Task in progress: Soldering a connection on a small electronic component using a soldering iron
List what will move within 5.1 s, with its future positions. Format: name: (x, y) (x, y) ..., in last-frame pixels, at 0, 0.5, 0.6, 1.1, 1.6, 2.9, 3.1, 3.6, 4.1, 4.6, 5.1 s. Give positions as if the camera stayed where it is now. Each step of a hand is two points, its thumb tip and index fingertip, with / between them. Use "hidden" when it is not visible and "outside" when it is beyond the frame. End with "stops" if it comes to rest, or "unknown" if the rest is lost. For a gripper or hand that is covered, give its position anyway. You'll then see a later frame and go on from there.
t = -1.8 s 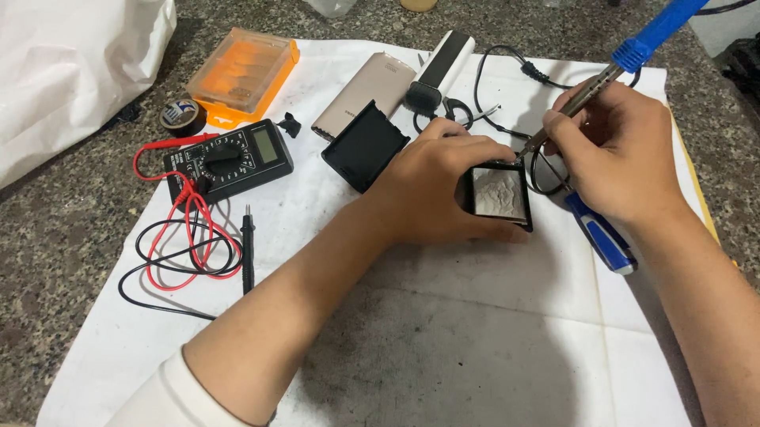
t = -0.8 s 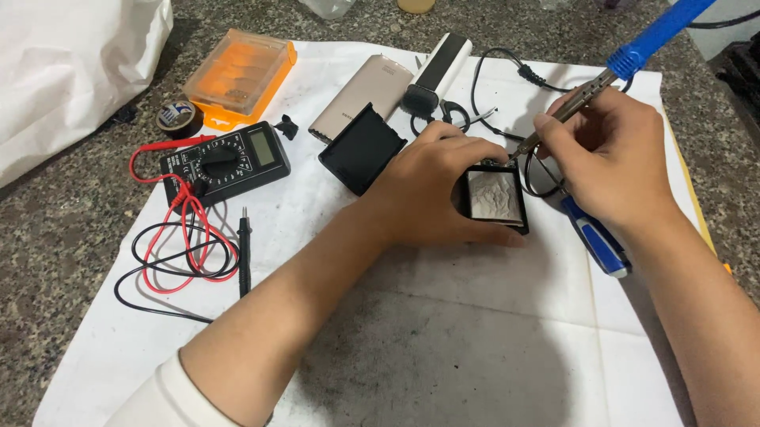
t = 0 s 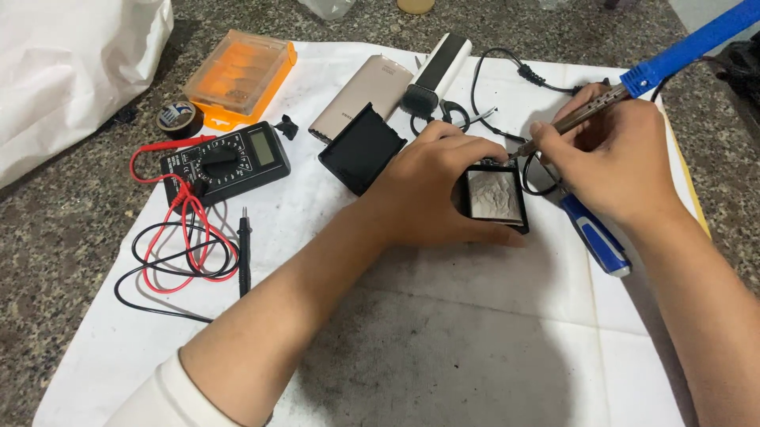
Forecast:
left hand: (513, 247)/(508, 160) (516, 248)/(499, 156) (516, 248)/(500, 157) (517, 246)/(504, 159) (517, 244)/(499, 161) (516, 245)/(500, 160) (515, 245)/(505, 158) (518, 245)/(505, 159) (519, 246)/(502, 159) (519, 246)/(496, 166) (517, 246)/(493, 165)
right hand: (538, 124)/(561, 148) (538, 128)/(556, 142) (538, 129)/(553, 141) (561, 124)/(561, 138) (555, 130)/(556, 142) (552, 133)/(552, 146) (550, 129)/(555, 147) (537, 115)/(568, 161) (534, 114)/(556, 138) stops

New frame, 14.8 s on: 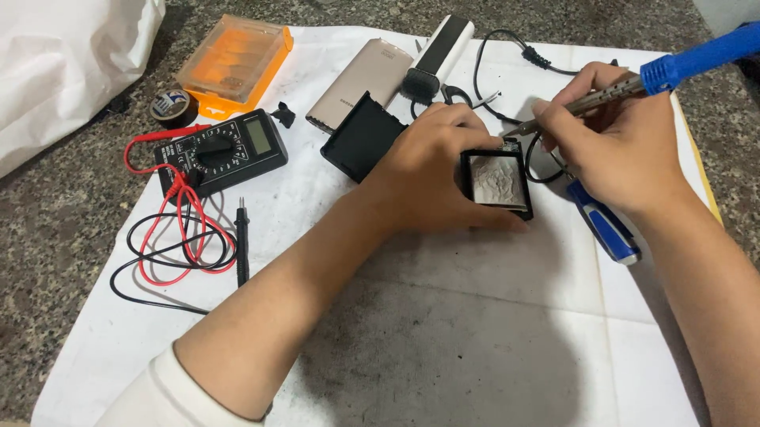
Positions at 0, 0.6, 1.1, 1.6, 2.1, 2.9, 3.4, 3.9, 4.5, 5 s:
blue-handled soldering iron: (659, 75) (646, 76) (649, 75) (642, 75) (640, 74) (639, 73) (638, 73) (638, 73) (637, 73) (644, 74)
left hand: (517, 233)/(507, 143) (522, 227)/(472, 170) (512, 233)/(480, 164) (512, 234)/(485, 163) (515, 232)/(490, 161) (515, 232)/(493, 151) (517, 230)/(496, 154) (516, 227)/(492, 152) (520, 231)/(496, 126) (523, 211)/(512, 149)
right hand: (535, 99)/(558, 118) (528, 103)/(551, 123) (528, 103)/(549, 124) (525, 105)/(545, 125) (525, 106)/(544, 126) (526, 105)/(541, 123) (522, 105)/(543, 126) (522, 104)/(542, 127) (522, 104)/(543, 127) (526, 100)/(541, 118)

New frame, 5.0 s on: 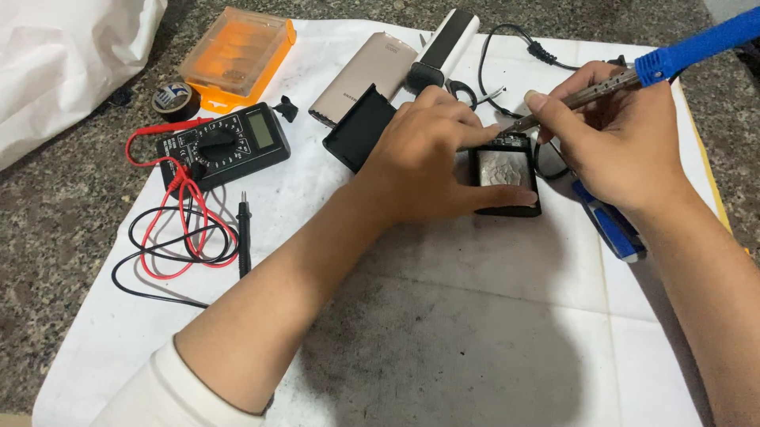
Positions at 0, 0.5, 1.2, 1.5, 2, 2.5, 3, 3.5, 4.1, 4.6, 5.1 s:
blue-handled soldering iron: (653, 68) (637, 66) (637, 66) (637, 66) (637, 67) (637, 66) (637, 67) (638, 67) (638, 66) (639, 67) (649, 65)
left hand: (528, 207)/(517, 144) (525, 199)/(505, 155) (526, 205)/(476, 167) (526, 205)/(475, 172) (526, 202)/(480, 168) (527, 203)/(478, 170) (527, 203)/(482, 163) (524, 202)/(485, 154) (512, 166)/(471, 127) (519, 192)/(472, 137) (517, 222)/(485, 135)
right hand: (532, 94)/(547, 113) (520, 106)/(535, 117) (521, 106)/(536, 117) (521, 106)/(534, 113) (523, 105)/(536, 117) (522, 105)/(533, 115) (524, 103)/(533, 117) stops

